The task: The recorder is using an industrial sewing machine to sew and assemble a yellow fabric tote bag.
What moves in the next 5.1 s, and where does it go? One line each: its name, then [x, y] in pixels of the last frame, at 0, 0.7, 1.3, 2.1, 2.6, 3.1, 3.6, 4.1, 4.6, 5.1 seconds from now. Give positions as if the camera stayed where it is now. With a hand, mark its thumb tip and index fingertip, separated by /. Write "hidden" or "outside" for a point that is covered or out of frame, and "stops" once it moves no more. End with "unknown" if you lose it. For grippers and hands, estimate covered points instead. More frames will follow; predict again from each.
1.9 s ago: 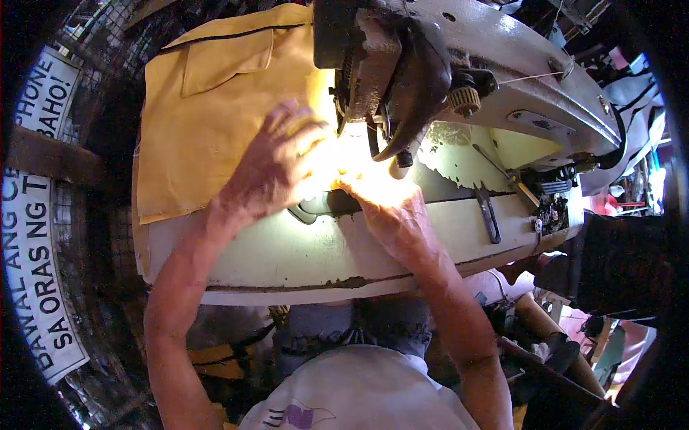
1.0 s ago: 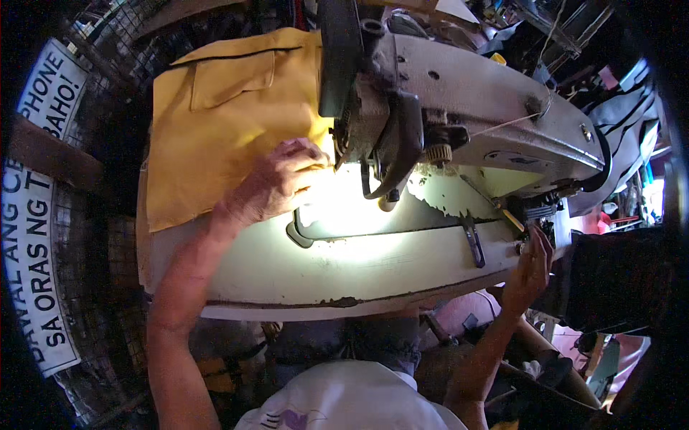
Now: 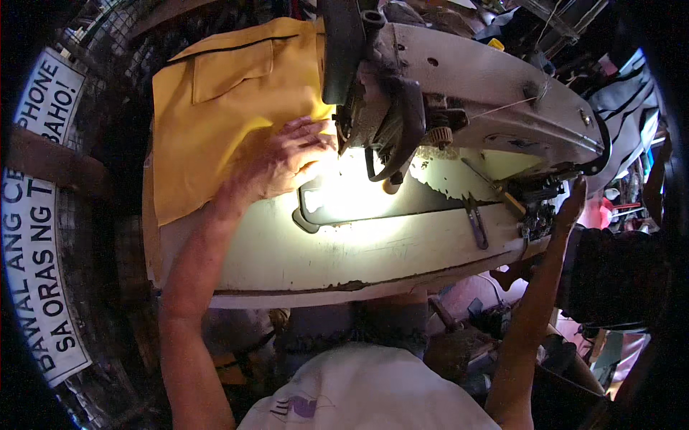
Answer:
yellow fabric tote bag: [237, 120] [237, 126] [196, 154] [245, 282] [248, 266] [248, 270] [245, 267] [251, 266] [249, 247] [250, 253]
left hand: [321, 166]/[330, 157] [166, 81]/[161, 96] [100, 124]/[95, 120] [212, 295]/[201, 273] [241, 217]/[239, 191] [298, 232]/[305, 201] [309, 226]/[309, 203] [326, 235]/[314, 203] [324, 213]/[323, 162] [309, 219]/[317, 175]
right hand: [593, 189]/[596, 176] [519, 254]/[524, 239] [354, 300]/[351, 284] [339, 314]/[326, 303] [344, 314]/[341, 299] [329, 315]/[330, 294] [350, 297]/[336, 289] [351, 314]/[343, 297] [352, 286]/[342, 267] [369, 325]/[374, 305]

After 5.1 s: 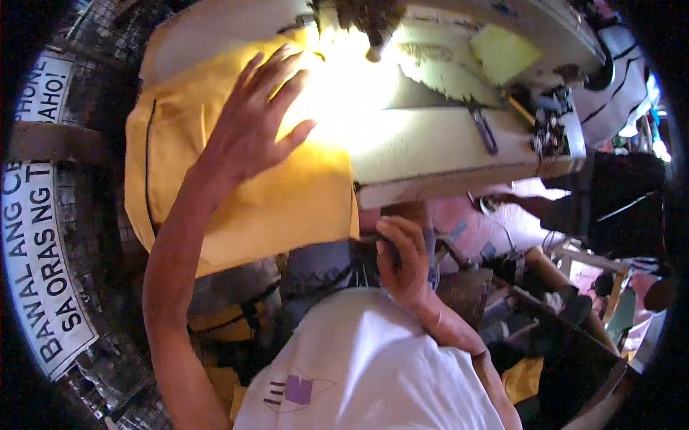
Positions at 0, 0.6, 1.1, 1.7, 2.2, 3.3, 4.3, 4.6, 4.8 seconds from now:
yellow fabric tote bag: [242, 161] [248, 175] [252, 177] [252, 178] [243, 180] [241, 149] [232, 93] [232, 80] [229, 73]
left hand: [305, 123]/[311, 75] [324, 258]/[330, 247] [332, 268]/[342, 254] [321, 269]/[340, 255] [312, 259]/[327, 244] [306, 227]/[322, 199] [296, 155]/[308, 134] [292, 138]/[300, 123] [290, 127]/[300, 109]
right hand: [377, 247]/[382, 222] [349, 251]/[336, 244] [348, 260]/[332, 244] [351, 276]/[337, 247] [362, 281]/[346, 268] [367, 270]/[348, 249] [354, 194]/[342, 167] [353, 173]/[339, 144] [349, 159]/[335, 134]

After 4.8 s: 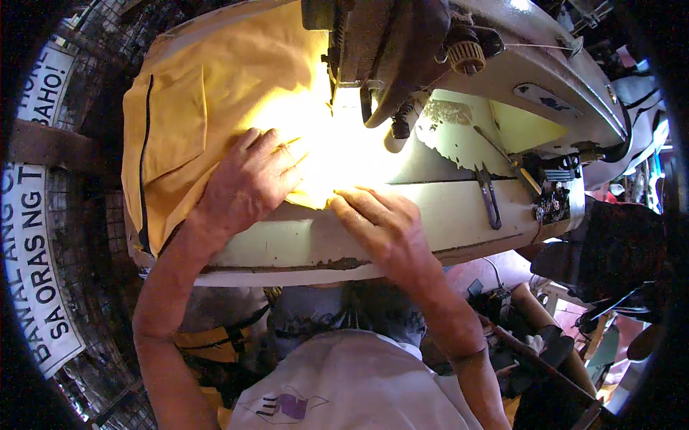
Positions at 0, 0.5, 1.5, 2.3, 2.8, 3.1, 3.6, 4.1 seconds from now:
yellow fabric tote bag: [226, 116] [228, 99] [222, 95] [225, 80] [218, 81] [214, 84] [220, 82] [208, 79]
left hand: [290, 183]/[302, 162] [293, 150]/[312, 120] [299, 176]/[316, 161] [311, 144]/[326, 136] [310, 142]/[326, 131] [307, 139]/[324, 129] [311, 137]/[327, 127] [243, 123]/[261, 79]
right hand: [349, 228]/[338, 202] [354, 188]/[333, 164] [353, 198]/[348, 171] [634, 125]/[637, 119] [622, 111]/[615, 108] [611, 116]/[609, 89] [636, 136]/[636, 123] [611, 169]/[612, 155]

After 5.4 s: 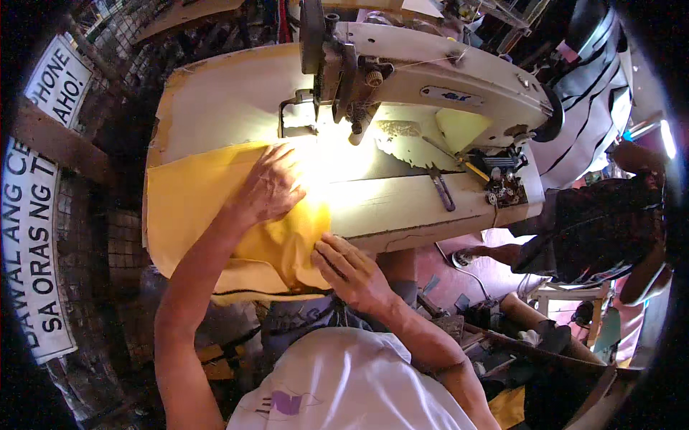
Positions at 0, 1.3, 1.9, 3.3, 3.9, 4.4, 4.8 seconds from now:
yellow fabric tote bag: [237, 220] [251, 214] [262, 219] stops
left hand: [307, 187]/[303, 172] [301, 282]/[314, 259] [308, 304]/[326, 273] [275, 296]/[285, 287] [306, 303]/[303, 297] [300, 290]/[308, 278] [293, 289]/[300, 281]
right hand: [335, 274]/[320, 255] [330, 289]/[321, 271] [340, 301]/[328, 286] [331, 292]/[327, 271] [327, 310]/[321, 293] [329, 298]/[331, 269] [317, 292]/[306, 282]

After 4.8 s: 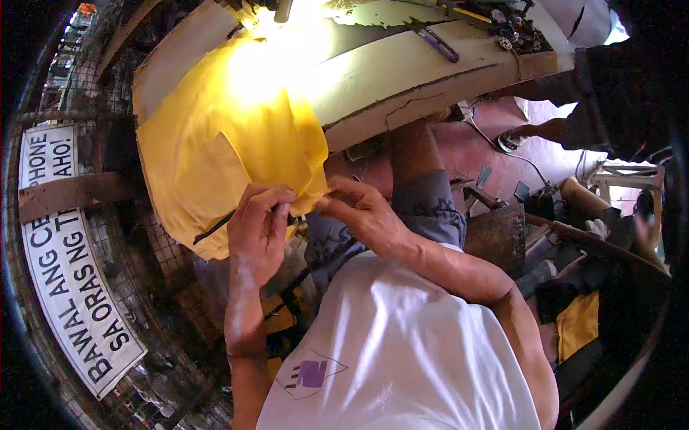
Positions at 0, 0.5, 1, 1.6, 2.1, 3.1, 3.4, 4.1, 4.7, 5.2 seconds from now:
yellow fabric tote bag: [233, 145] [235, 147] [237, 148] [238, 151] [235, 152] [231, 161] [217, 163] [222, 150] [223, 152] [220, 156]
left hand: [290, 207]/[290, 194] [324, 223]/[326, 201] [327, 221]/[336, 209] [328, 223]/[337, 208] [326, 231]/[334, 212] [325, 219]/[327, 191] [284, 220]/[257, 206] [268, 220]/[269, 192] [271, 220]/[268, 190] [296, 128]/[281, 92]
right hand: [321, 203]/[310, 197] [335, 216]/[322, 210] [343, 221]/[335, 214] [346, 224]/[331, 218] [343, 227]/[331, 221] [357, 223]/[345, 199] [344, 231]/[320, 217] [351, 226]/[330, 213] [348, 230]/[333, 218] [358, 230]/[339, 217]

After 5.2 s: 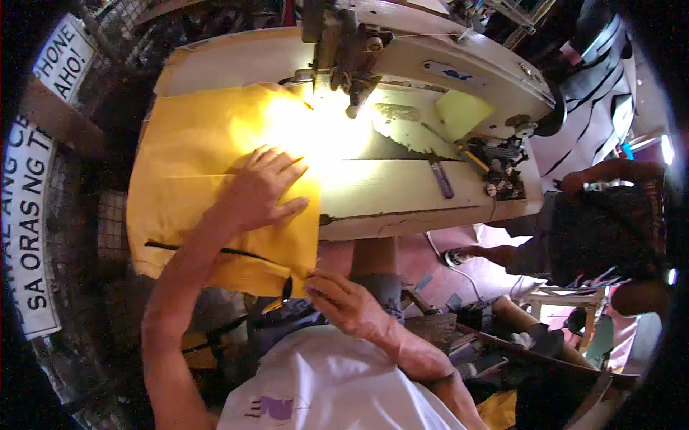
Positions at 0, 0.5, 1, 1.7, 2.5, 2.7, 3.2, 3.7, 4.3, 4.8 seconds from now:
yellow fabric tote bag: [226, 191] [231, 174] [223, 154] [221, 148] [233, 140] [234, 135] [234, 120] [221, 123] [233, 126] [238, 125]
left hand: [305, 202]/[305, 163] [308, 179]/[306, 143] [300, 166]/[309, 123] [309, 193]/[307, 173] [305, 176]/[303, 163] [309, 172]/[306, 161] [301, 171]/[305, 151] [315, 199]/[311, 192] [307, 185]/[306, 180] [302, 186]/[304, 181]
right hand: [324, 307]/[313, 292] [328, 284]/[321, 271] [319, 258]/[317, 244] [324, 252]/[320, 242] [330, 243]/[323, 221] [334, 237]/[325, 217] [329, 205]/[322, 188] [327, 200]/[327, 189] [335, 214]/[338, 203] [318, 215]/[327, 187]

